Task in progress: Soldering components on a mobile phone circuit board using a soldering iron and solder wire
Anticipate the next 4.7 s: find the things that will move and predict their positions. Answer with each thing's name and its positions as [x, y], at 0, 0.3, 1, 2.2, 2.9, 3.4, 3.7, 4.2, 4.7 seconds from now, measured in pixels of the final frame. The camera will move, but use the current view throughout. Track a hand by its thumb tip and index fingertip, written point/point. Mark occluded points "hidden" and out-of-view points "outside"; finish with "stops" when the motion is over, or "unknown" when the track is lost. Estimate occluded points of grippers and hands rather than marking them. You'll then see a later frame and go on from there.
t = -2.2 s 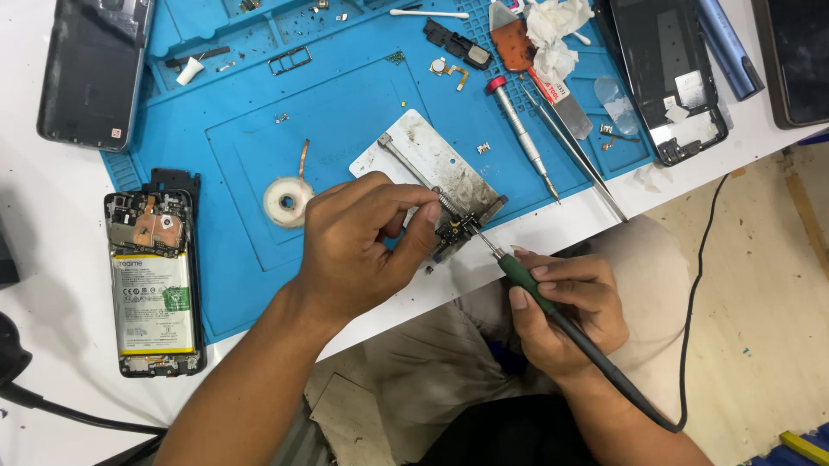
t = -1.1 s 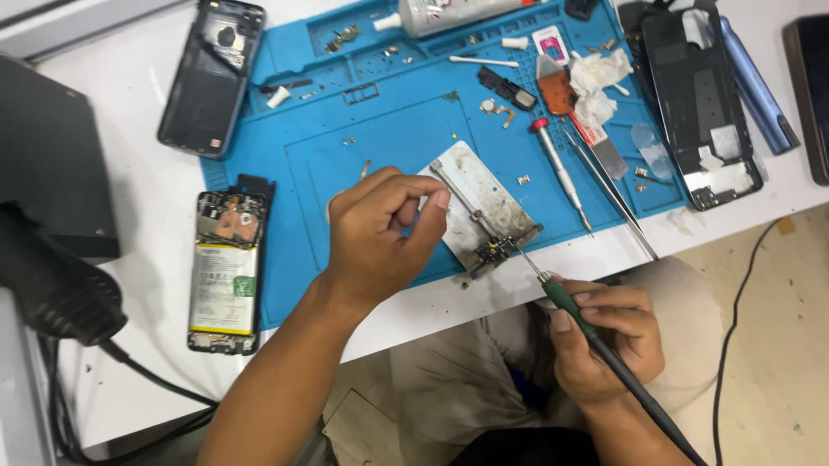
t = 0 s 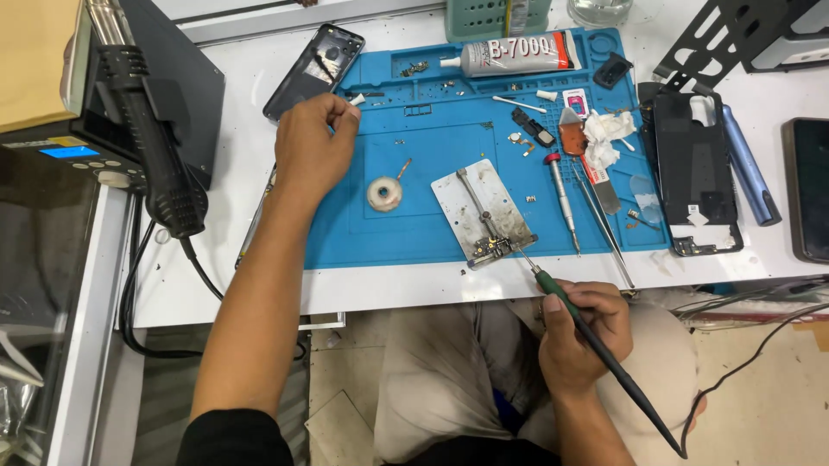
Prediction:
green and black soldering iron: [598, 347] [600, 347] [595, 332] [587, 329] [581, 326] [577, 319] [564, 315] [587, 328] [591, 330]
spool of copper desoldering wick: [383, 193] [383, 193] [383, 193] [388, 191] [419, 163] [442, 178] [440, 183] [451, 196] [458, 205]
left hand: [352, 109]/[355, 126] [362, 116]/[354, 132] [380, 101]/[367, 101] [392, 199]/[384, 182] [416, 164]/[431, 139] [461, 193]/[462, 157] [456, 197]/[457, 159] [470, 214]/[467, 174] [468, 216]/[458, 187]
right hand: [558, 295]/[576, 301] [558, 293]/[576, 300] [563, 290]/[581, 297] [558, 289]/[578, 297] [558, 290]/[578, 301] [554, 285]/[576, 297] [544, 283]/[564, 297] [557, 290]/[579, 299] [559, 294]/[583, 301]

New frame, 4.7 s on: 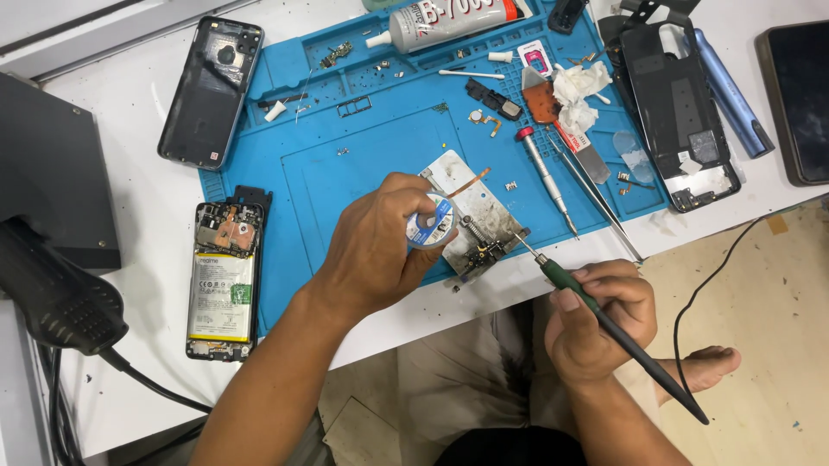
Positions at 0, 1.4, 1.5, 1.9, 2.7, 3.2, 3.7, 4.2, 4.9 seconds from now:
green and black soldering iron: [610, 326] [593, 344] [591, 343] [594, 345] [587, 347] [587, 349] stops
spool of copper desoldering wick: [430, 221] [457, 282] [459, 281] [465, 282] [466, 286] [467, 288] [470, 291] stops
left hand: [447, 236]/[426, 204] [458, 253]/[459, 261] [457, 250]/[458, 260] [463, 255]/[463, 260] [466, 264]/[466, 266] [473, 268]/[470, 266] [477, 268]/[472, 271] [492, 279]/[480, 269] [484, 276]/[484, 271]
right hand: [566, 293]/[593, 293] [559, 308]/[583, 312] [556, 309]/[581, 312] [557, 309]/[581, 310] [549, 306]/[573, 311] [547, 305]/[571, 312] stops

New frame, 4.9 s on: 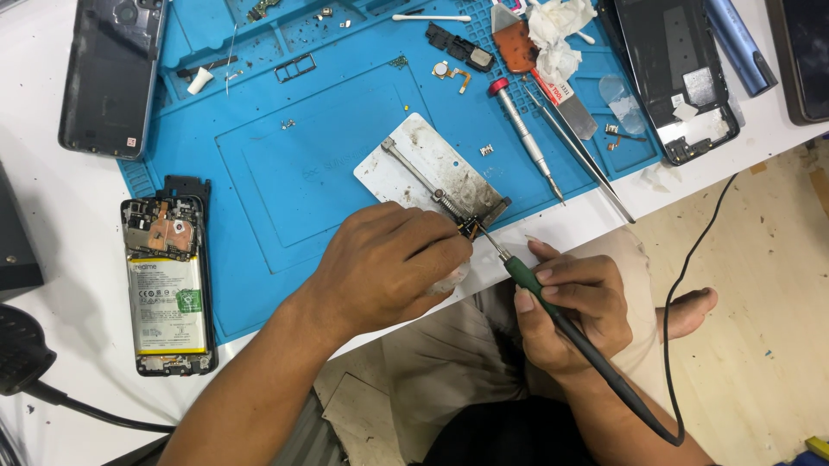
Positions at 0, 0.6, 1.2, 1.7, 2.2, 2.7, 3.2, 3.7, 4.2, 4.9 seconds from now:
spool of copper desoldering wick: [448, 276] [447, 276] [446, 276] [440, 270] [439, 264] [439, 263] stops
left hand: [458, 258]/[457, 254] [457, 256]/[457, 256] [458, 257]/[454, 255] [453, 251]/[452, 248] [442, 245]/[449, 238] [442, 244]/[449, 237] [445, 250]/[450, 238] [463, 252]/[449, 245] [455, 243]/[450, 237] [462, 246]/[446, 240]

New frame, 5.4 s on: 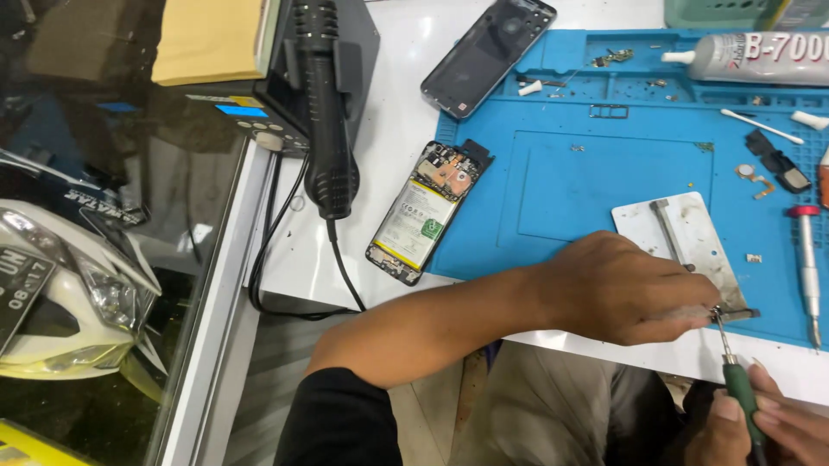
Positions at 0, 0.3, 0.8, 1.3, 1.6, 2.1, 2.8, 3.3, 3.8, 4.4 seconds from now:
green and black soldering iron: [747, 408] [746, 399] [748, 418] [751, 437] [751, 436] [753, 435] outside outside outside outside
spool of copper desoldering wick: [680, 315] [682, 312] [686, 320] [681, 317] [681, 316] [674, 320] [683, 324] [675, 331] stops
left hand: [694, 318]/[701, 302] [690, 311]/[698, 299] [694, 313]/[716, 307] [700, 319]/[689, 307] [699, 316]/[689, 304] [663, 321]/[677, 305] [694, 319]/[718, 309] [695, 318]/[700, 313] [697, 318]/[706, 317] [685, 325]/[703, 316]
right hand: [730, 392]/[763, 391] [729, 388]/[749, 389] [727, 389]/[750, 415] [728, 399]/[752, 417] [727, 397]/[753, 417] [727, 397]/[753, 415] [753, 416]/[778, 438] [750, 411]/[777, 441] [744, 405]/[769, 432] [740, 404]/[767, 434]

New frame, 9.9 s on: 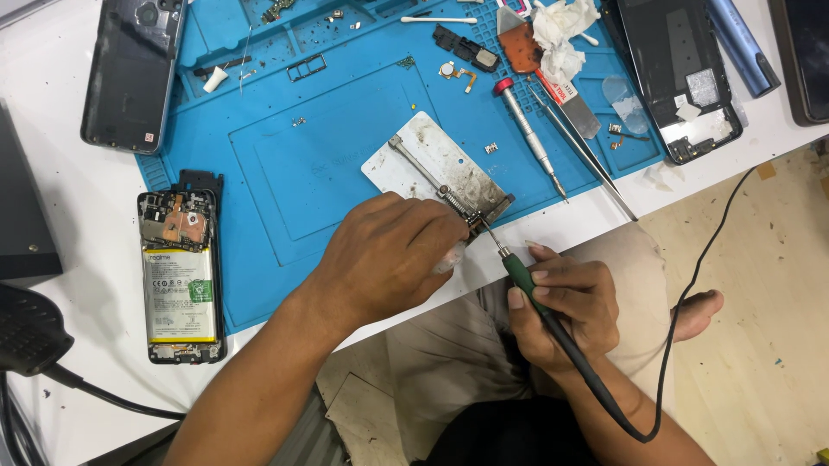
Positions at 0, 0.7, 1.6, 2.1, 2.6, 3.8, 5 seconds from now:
right hand: [511, 292]/[539, 298] [514, 291]/[539, 297] [515, 291]/[540, 297] [515, 292]/[540, 298] [530, 291]/[554, 298] [522, 289]/[544, 299] [510, 294]/[536, 303]

